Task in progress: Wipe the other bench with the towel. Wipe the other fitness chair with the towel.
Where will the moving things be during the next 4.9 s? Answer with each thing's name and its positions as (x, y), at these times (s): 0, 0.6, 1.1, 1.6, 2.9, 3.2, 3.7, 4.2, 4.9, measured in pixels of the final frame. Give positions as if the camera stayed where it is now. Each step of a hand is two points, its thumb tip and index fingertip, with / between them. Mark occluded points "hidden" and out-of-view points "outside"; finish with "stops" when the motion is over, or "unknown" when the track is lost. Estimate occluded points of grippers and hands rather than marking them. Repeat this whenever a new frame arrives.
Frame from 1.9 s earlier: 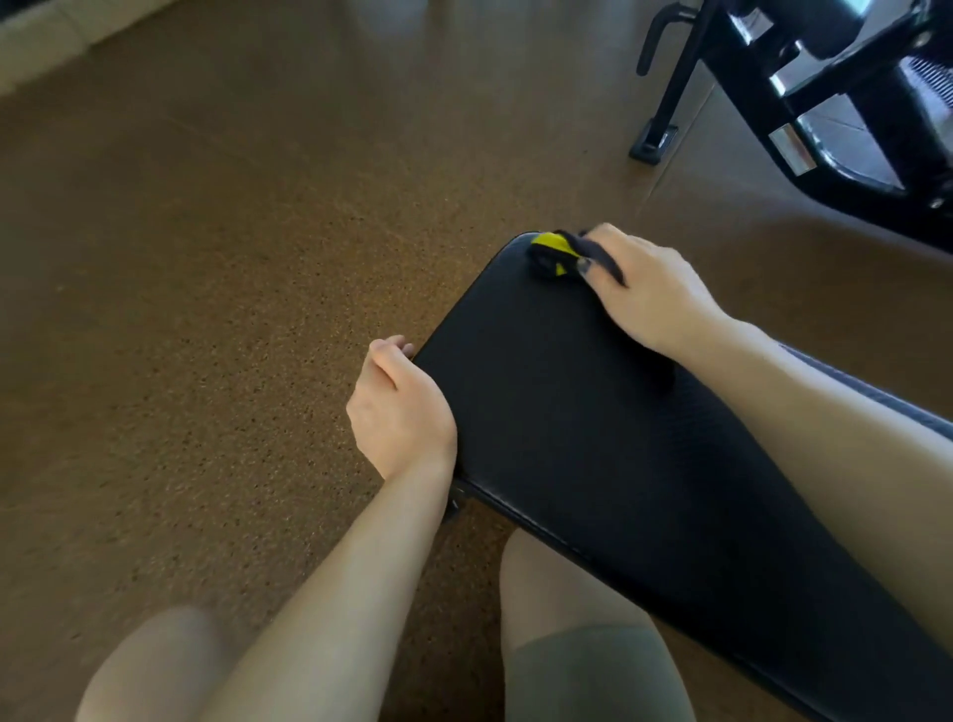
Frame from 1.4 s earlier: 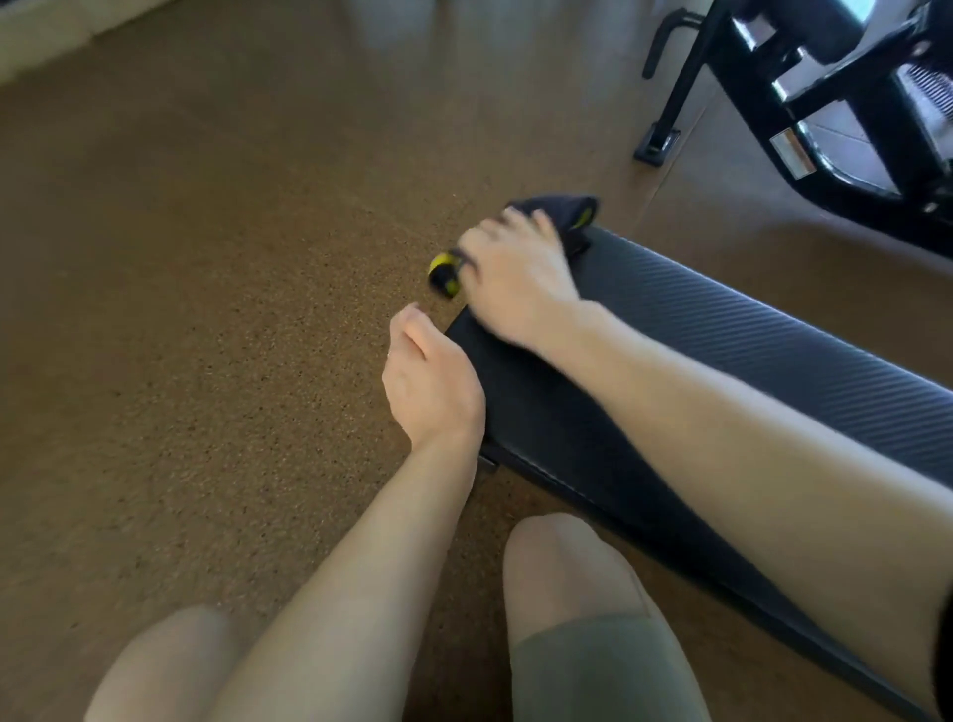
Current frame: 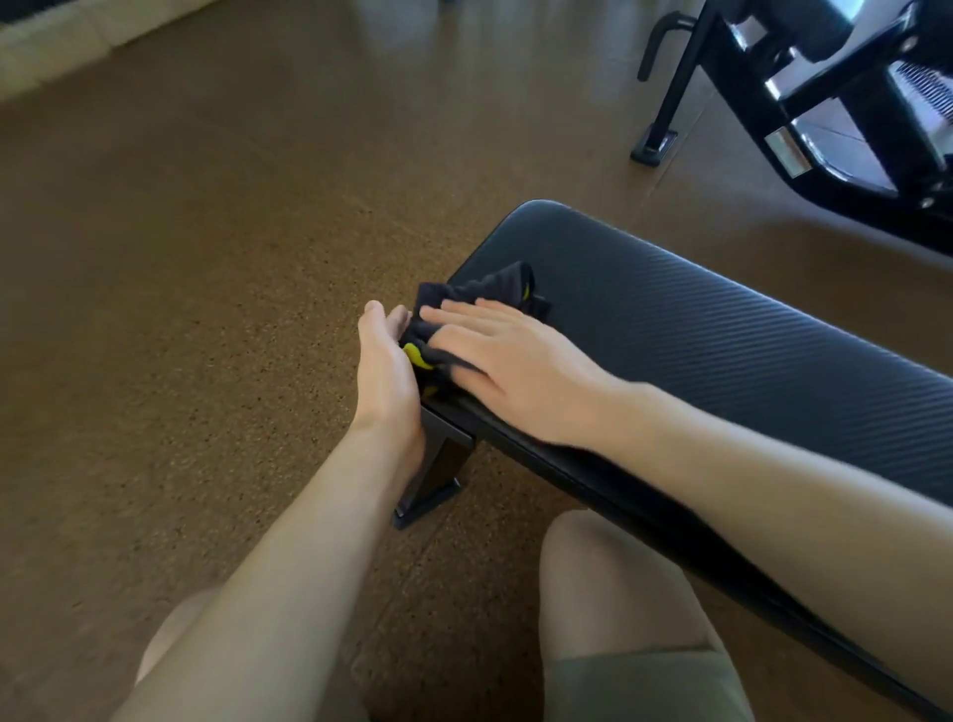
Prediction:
dark gray and yellow towel: (469, 310) (400, 394) hidden hidden hidden outside outside outside outside
left hand: (381, 306)/(412, 306) (268, 224)/(283, 268) unknown
right hand: (452, 370)/(428, 349) (378, 432)/(403, 459) unknown

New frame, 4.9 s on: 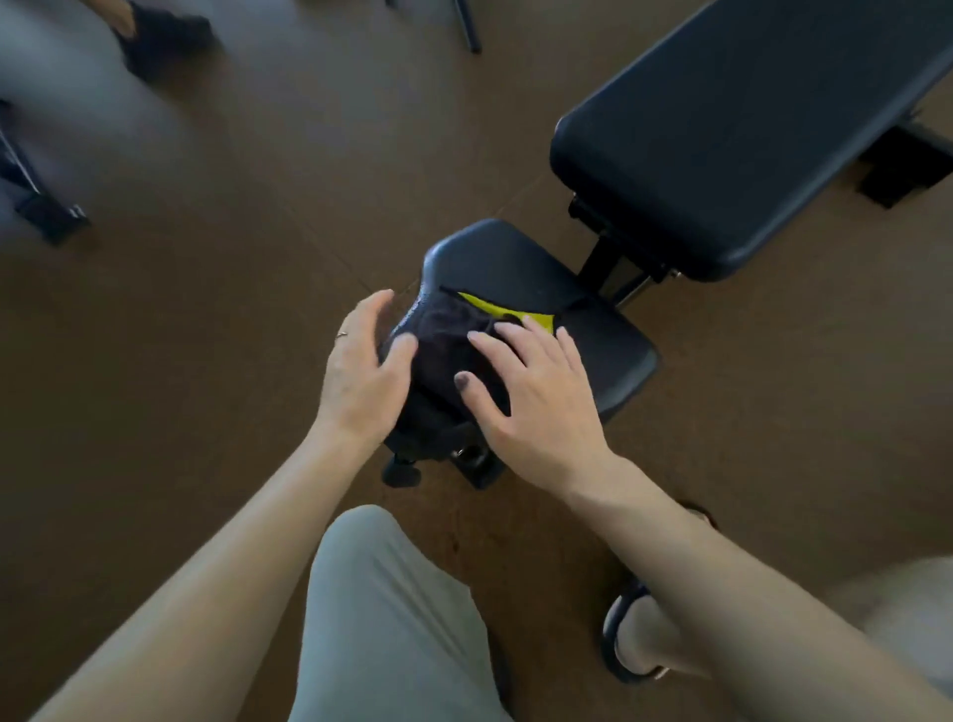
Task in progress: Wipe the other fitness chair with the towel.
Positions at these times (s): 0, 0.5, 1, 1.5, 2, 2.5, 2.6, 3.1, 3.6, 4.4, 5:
dark gray and yellow towel: (465, 357) (439, 350) (413, 336) (421, 281) (439, 237) (488, 336) (490, 283) (453, 246) (624, 330) (506, 327) (443, 368)
left hand: (404, 336)/(397, 293) (346, 327)/(377, 300) (319, 343)/(330, 305) (323, 340)/(333, 302) (345, 332)/(353, 295) (411, 332)/(407, 307) (410, 331)/(406, 306) (395, 324)/(402, 323) (396, 331)/(398, 319) (378, 332)/(398, 325) (356, 330)/(403, 321)
right hand: (465, 378)/(471, 345) (424, 368)/(405, 323) (407, 356)/(382, 321) (391, 311)/(393, 321) (441, 239)/(431, 233) (489, 363)/(468, 319) (492, 301)/(478, 268) (452, 262)/(439, 241) (621, 344)/(630, 315) (512, 355)/(507, 319) (424, 414)/(418, 372)

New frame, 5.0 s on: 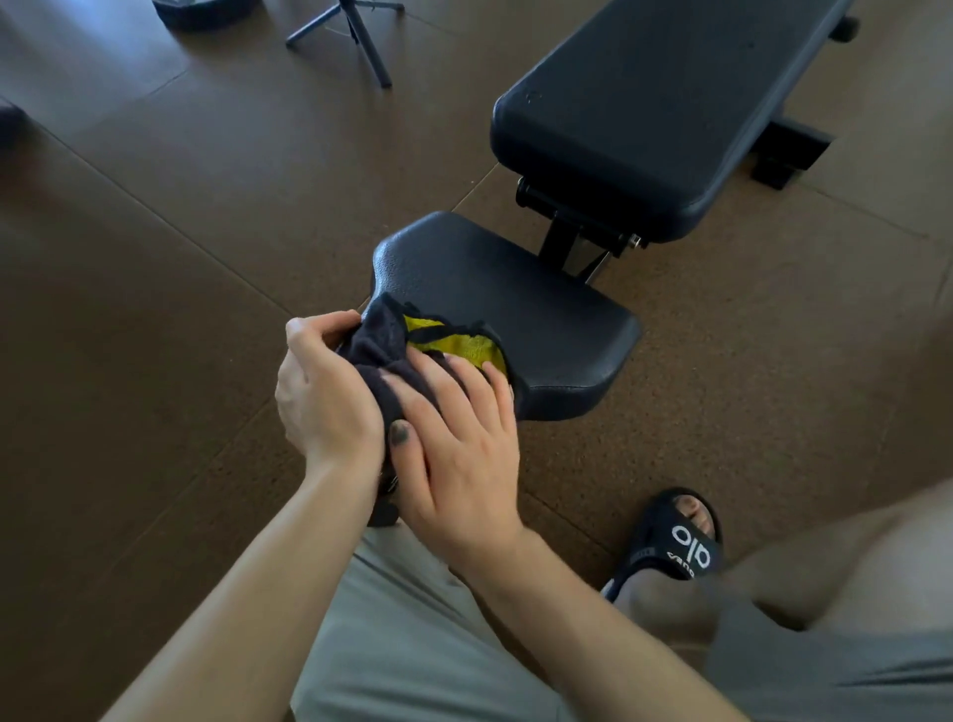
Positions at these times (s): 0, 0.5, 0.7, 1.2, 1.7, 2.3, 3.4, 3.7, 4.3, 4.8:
dark gray and yellow towel: (420, 357) (624, 323) (601, 403) (585, 345) (395, 373) (413, 285) (602, 296) (650, 160) (695, 103) (683, 106)
left hand: (308, 329)/(364, 313) (302, 340)/(360, 311) (307, 341)/(362, 313) (303, 339)/(361, 313) (264, 324)/(346, 325) (319, 319)/(364, 320) (588, 308)/(574, 278) (638, 123)/(630, 124) (710, 70)/(677, 70) (733, 116)/(689, 85)
right hand: (407, 412)/(391, 368) (633, 345)/(646, 317) (566, 398)/(616, 391) (552, 371)/(543, 332) (361, 458)/(329, 411) (404, 311)/(393, 280) (607, 262)/(573, 274) (755, 80)/(700, 112) (736, 63)/(708, 61) (736, 68)/(711, 56)

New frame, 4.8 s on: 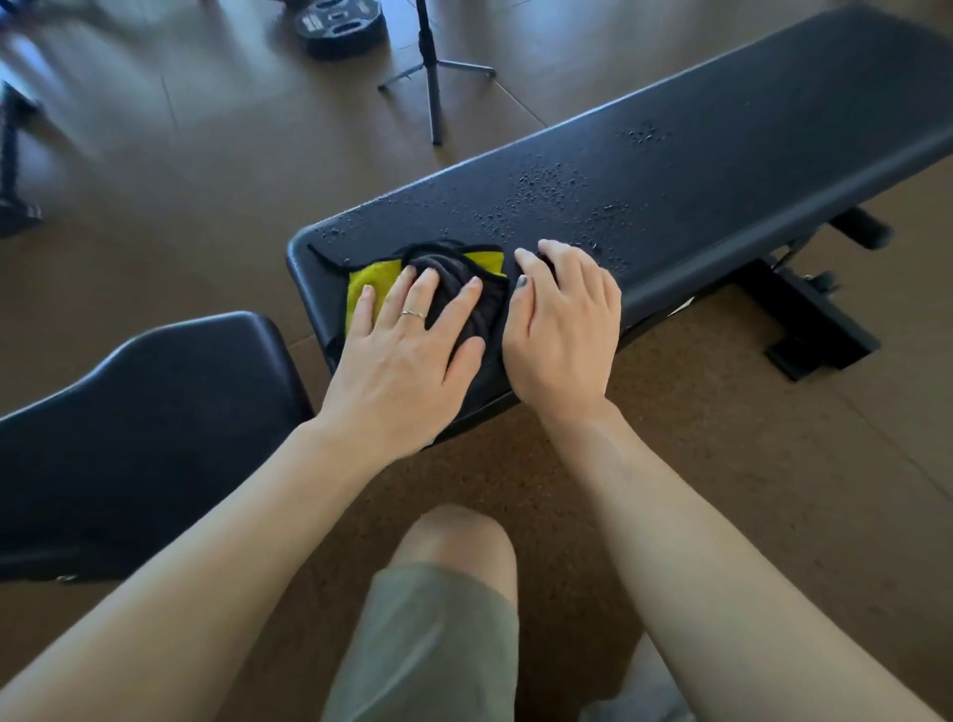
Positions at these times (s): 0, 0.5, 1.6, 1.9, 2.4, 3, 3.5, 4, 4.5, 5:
dark gray and yellow towel: (427, 305) (436, 220) (463, 222) (476, 222) (393, 200) (405, 188) (425, 180) (393, 325) (527, 279) (627, 229)
left hand: (473, 336)/(470, 279) (462, 257)/(471, 221) (490, 260)/(520, 218) (491, 271)/(531, 236) (385, 197)/(398, 171) (405, 179)/(403, 197) (420, 177)/(416, 191) (412, 397)/(444, 341) (551, 347)/(569, 281) (664, 285)/(673, 218)
right hand: (533, 275)/(533, 248) (540, 277)/(533, 249) (542, 275)/(549, 236) (573, 237)/(551, 246) (549, 232)/(546, 247) (545, 229)/(544, 245) (557, 223)/(549, 241) (568, 232)/(546, 251) (737, 212)/(732, 211) (755, 188)/(738, 190)

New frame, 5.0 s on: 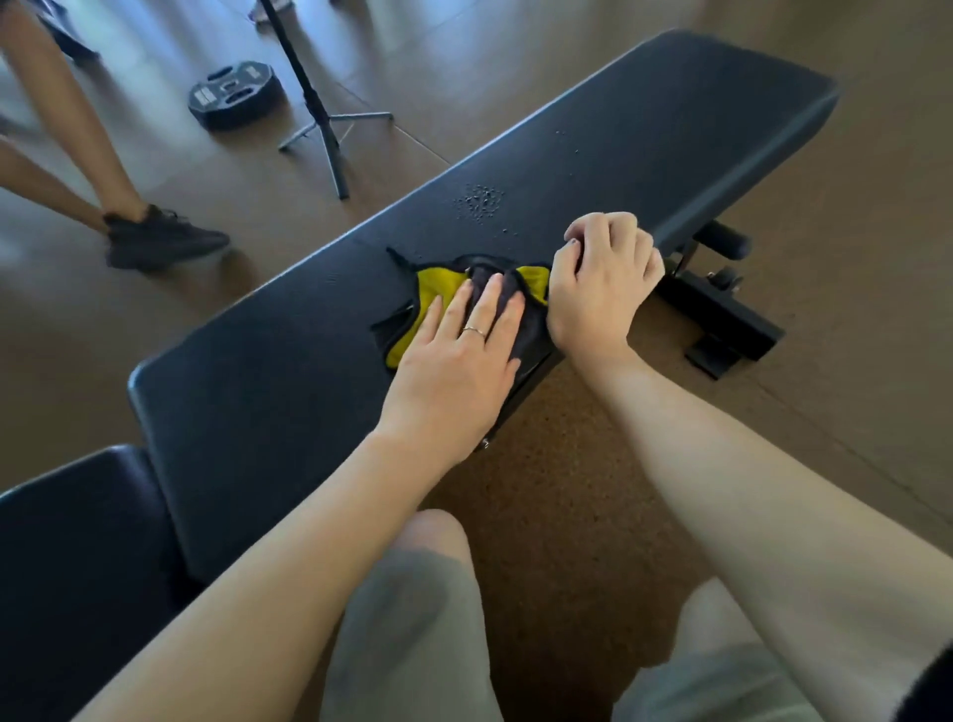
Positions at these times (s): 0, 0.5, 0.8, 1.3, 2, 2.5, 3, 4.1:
dark gray and yellow towel: (462, 310) (443, 356) (434, 362) (473, 229) (495, 182) (436, 192) (436, 192) (552, 251)
left hand: (510, 359)/(506, 291) (477, 406)/(502, 358) (446, 420)/(482, 373) (505, 247)/(522, 210) (524, 196)/(547, 170) (438, 190)/(446, 158) (435, 182)/(437, 152) (574, 311)/(599, 263)
right hand: (582, 245)/(573, 245) (580, 247)/(571, 246) (589, 255)/(573, 243) (592, 249)/(575, 240) (577, 223)/(566, 222) (575, 228)/(569, 224) (582, 223)/(572, 220) (739, 176)/(702, 224)

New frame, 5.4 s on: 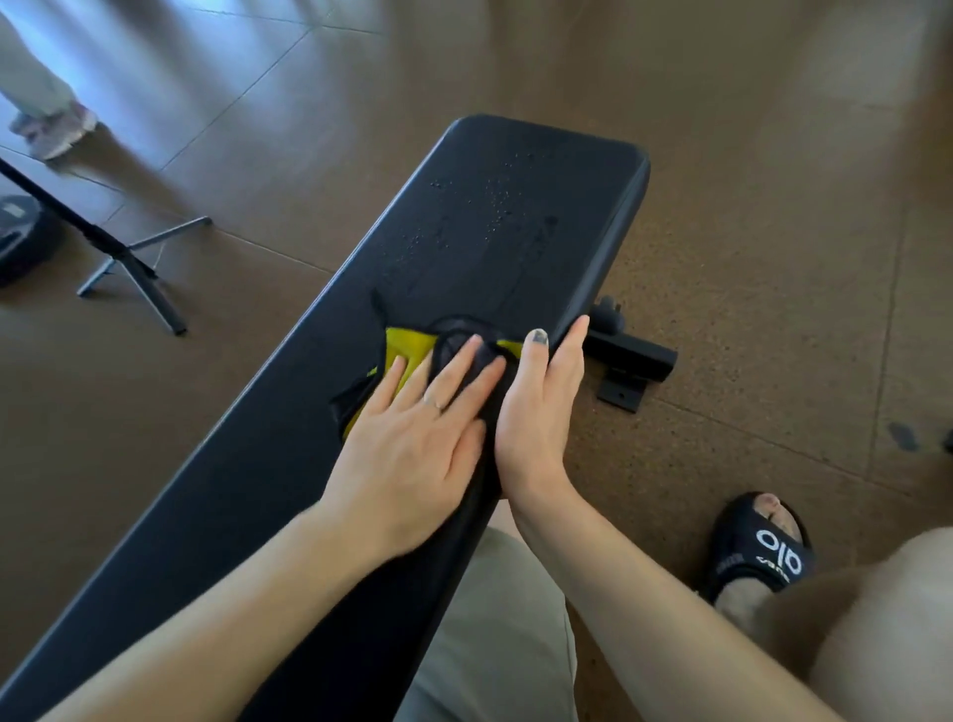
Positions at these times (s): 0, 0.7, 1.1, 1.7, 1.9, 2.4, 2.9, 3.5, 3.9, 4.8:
dark gray and yellow towel: (432, 375) (393, 269) (310, 367) (338, 297) (390, 214) (481, 298) (535, 246) (536, 248) (543, 193) (586, 173)
left hand: (476, 415)/(491, 353) (436, 284)/(445, 240) (355, 391)/(366, 341) (338, 299)/(335, 258) (383, 212)/(374, 215) (525, 326)/(533, 268) (580, 290)/(581, 229) (583, 285)/(580, 235) (597, 216)/(592, 171) (619, 226)/(632, 180)

